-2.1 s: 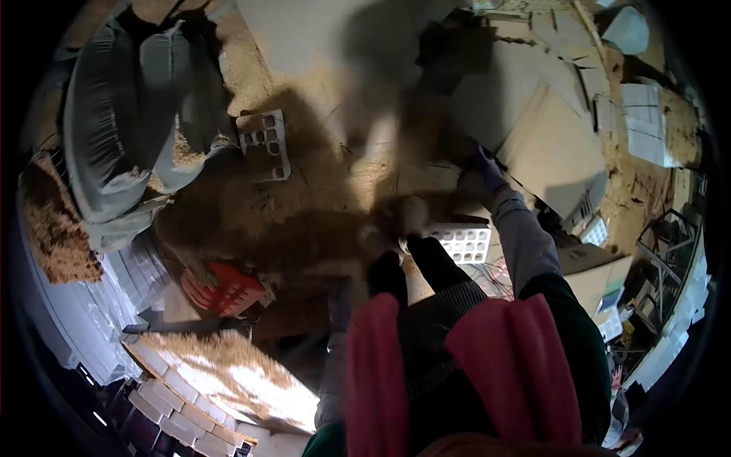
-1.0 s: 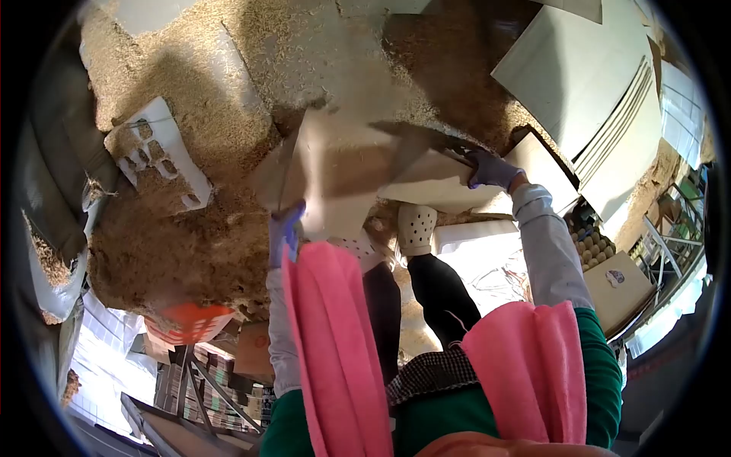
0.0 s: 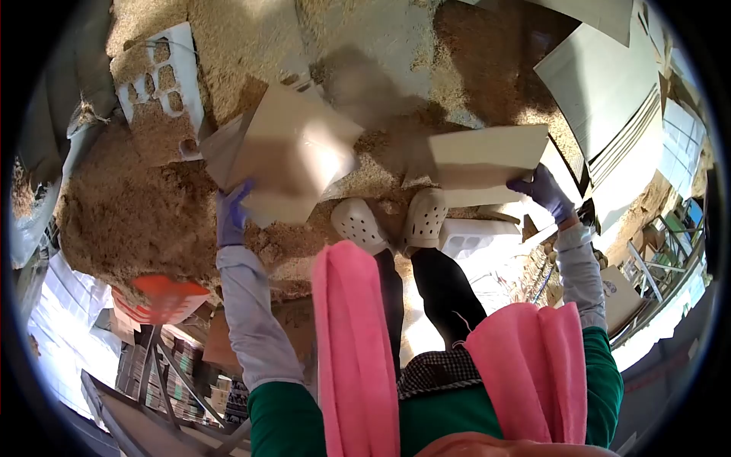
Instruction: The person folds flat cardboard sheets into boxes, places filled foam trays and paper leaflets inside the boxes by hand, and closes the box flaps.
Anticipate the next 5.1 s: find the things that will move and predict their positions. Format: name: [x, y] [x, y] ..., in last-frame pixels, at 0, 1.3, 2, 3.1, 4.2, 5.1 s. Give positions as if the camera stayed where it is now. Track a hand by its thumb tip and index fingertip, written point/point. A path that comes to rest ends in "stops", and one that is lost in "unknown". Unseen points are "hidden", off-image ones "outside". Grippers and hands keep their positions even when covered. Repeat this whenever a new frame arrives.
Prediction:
bunch of plain cardboard sheets: [286, 154] [290, 173] [186, 233] [206, 183] [194, 22] [259, 64]
left hand: [245, 185]/[237, 173] [289, 218]/[298, 205] [239, 236]/[244, 220] [232, 232]/[233, 214] [180, 100]/[177, 94] [270, 113]/[280, 109]
right hand: [506, 185]/[507, 165] [521, 129]/[514, 117] [226, 210]/[208, 194] [263, 60]/[258, 67] outside [403, 35]/[445, 35]

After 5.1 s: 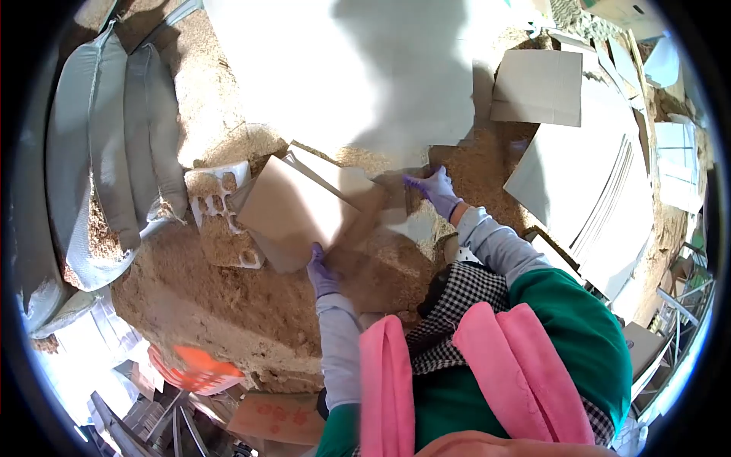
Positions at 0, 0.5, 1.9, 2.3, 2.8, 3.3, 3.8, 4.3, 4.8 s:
bunch of plain cardboard sheets: [303, 208] [313, 200] [381, 69] [269, 90] [232, 97] [135, 146] [117, 120] hidden hidden
left hand: [311, 243]/[318, 239] [306, 250]/[309, 243] [359, 81]/[359, 79] [247, 121]/[250, 126] [214, 145]/[228, 138] [134, 223]/[139, 199] [66, 326]/[37, 250] unknown
right hand: [404, 180]/[438, 170] [389, 182]/[397, 173] [471, 212]/[466, 204] [444, 197]/[440, 189] [445, 200]/[444, 193] [384, 128]/[397, 126] [264, 124]/[268, 130] unknown

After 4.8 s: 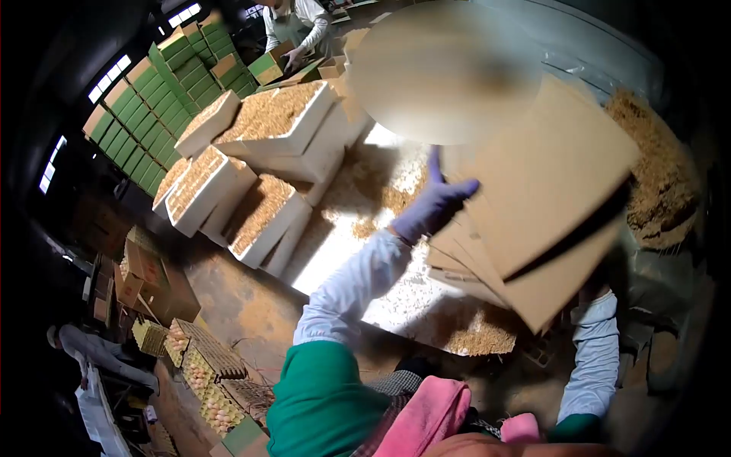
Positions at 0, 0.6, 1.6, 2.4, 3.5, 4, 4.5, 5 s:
bunch of plain cardboard sheets: [537, 200] [352, 139] hidden hidden hidden hidden hidden hidden
bunch of plain cardboard sheets: hidden hidden [506, 387] [500, 382] [515, 396] [511, 396] [503, 365] [486, 403]
left hand: [473, 181]/[438, 146] [322, 47]/[316, 41] [497, 376]/[502, 366] [496, 364]/[494, 363] [511, 382]/[510, 381] [505, 382]/[503, 381] [493, 348]/[494, 343] [480, 382]/[483, 381]
right hand: [610, 198]/[587, 187] [538, 383]/[534, 377] [467, 398]/[463, 402] [483, 409]/[483, 407] [521, 397]/[532, 398] [523, 398]/[532, 398] [520, 395]/[530, 396] [506, 442]/[505, 454]

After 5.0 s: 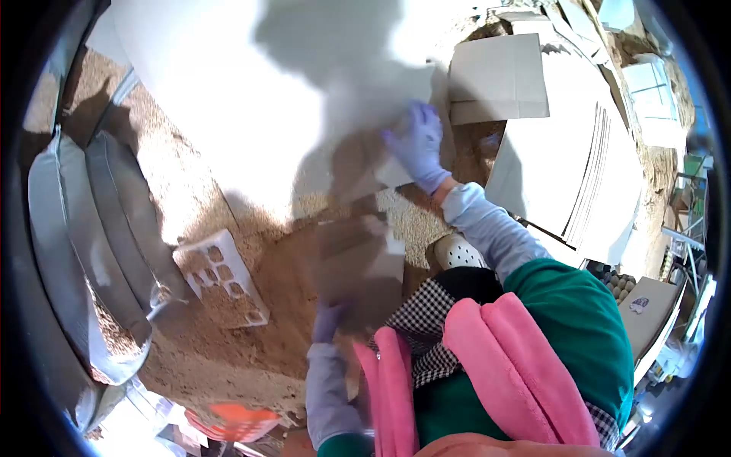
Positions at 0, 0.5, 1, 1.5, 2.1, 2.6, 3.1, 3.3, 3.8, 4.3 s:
bunch of plain cardboard sheets: [360, 268] [298, 98] [288, 98] [302, 95] [465, 67] [315, 153] [305, 193] [298, 200] [292, 185] [315, 160]
left hand: [345, 304]/[340, 292] [290, 120]/[303, 119] [295, 117]/[298, 116] [294, 118]/[303, 113] [373, 114]/[370, 90] [322, 198]/[312, 178] [291, 248]/[297, 233] [287, 261]/[288, 240] [271, 255]/[283, 231] [308, 198]/[307, 191]
right hand: [381, 134]/[404, 103] [426, 100]/[422, 100] [470, 122]/[470, 128] [519, 73]/[527, 65] [574, 130]/[572, 111] [389, 179]/[380, 140] [363, 154]/[355, 135] [343, 90]/[343, 102] [373, 183]/[367, 175] [466, 185]/[476, 170]

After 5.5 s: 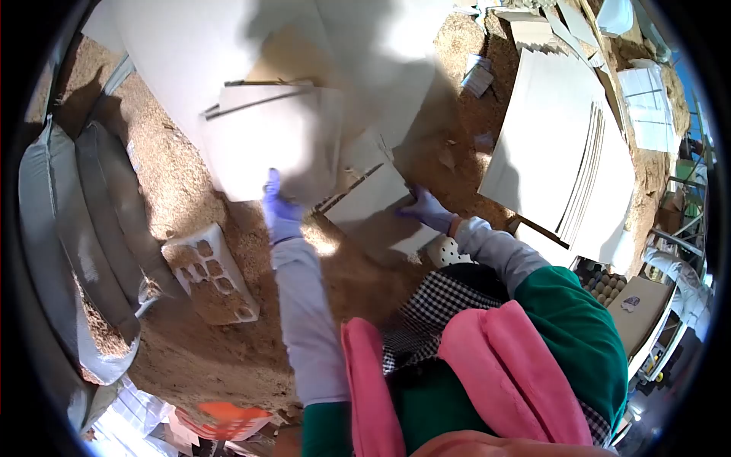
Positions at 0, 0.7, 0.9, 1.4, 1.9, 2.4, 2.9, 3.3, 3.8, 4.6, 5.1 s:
bunch of plain cardboard sheets: [272, 137] [282, 140] [280, 142] [401, 216] hidden hidden hidden hidden hidden hidden hidden
left hand: [269, 172]/[277, 167] [284, 164]/[288, 161] [286, 165]/[286, 160] [328, 276]/[332, 261] unknown
right hand: [398, 213]/[407, 187] [371, 264]/[374, 246] [388, 280]/[389, 268] [504, 300]/[495, 291] outside/[477, 456] unknown

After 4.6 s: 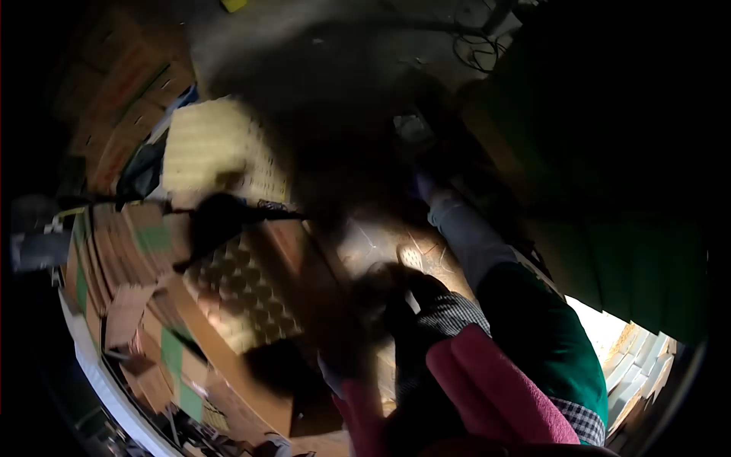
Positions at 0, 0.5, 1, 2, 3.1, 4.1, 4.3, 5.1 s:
small open cardboard box of leaflets: [413, 131] [415, 175] [583, 368] hidden hidden hidden hidden [639, 309]
stack of flat green and brown cartons: hidden [405, 131] [405, 131] [405, 131] [428, 118] [432, 260] [486, 332] [610, 390]
left hand: [362, 353]/[355, 348] [351, 331]/[342, 325] [349, 328]/[335, 318] [339, 181]/[317, 175] [392, 129]/[391, 129] [381, 223]/[386, 220] [461, 297]/[451, 295] [627, 337]/[626, 329]
right hand: [409, 168]/[402, 169] [427, 202]/[419, 204] [570, 391]/[559, 396] [444, 221]/[441, 220] [446, 160]/[429, 162] [477, 265]/[453, 270] [506, 330]/[484, 324] [572, 405]/[569, 397]

